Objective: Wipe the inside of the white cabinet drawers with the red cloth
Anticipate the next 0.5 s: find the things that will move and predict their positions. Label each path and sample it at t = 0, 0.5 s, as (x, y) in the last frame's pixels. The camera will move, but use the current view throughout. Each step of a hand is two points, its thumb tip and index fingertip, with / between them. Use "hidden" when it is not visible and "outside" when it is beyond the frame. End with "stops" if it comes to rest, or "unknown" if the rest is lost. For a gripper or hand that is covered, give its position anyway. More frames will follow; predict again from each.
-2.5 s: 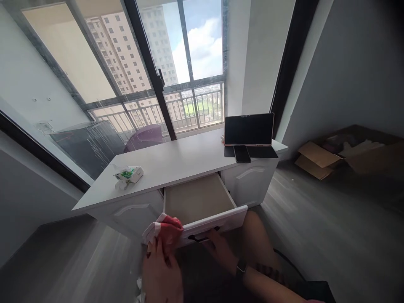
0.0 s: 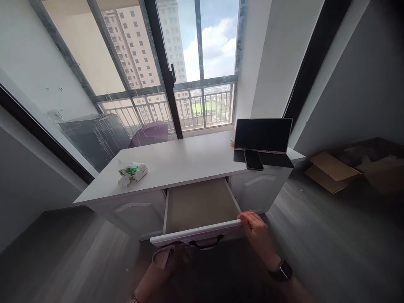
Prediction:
red and white cloth: (170, 255) (167, 242)
left hand: (177, 255)/(182, 247) (168, 255)/(182, 246)

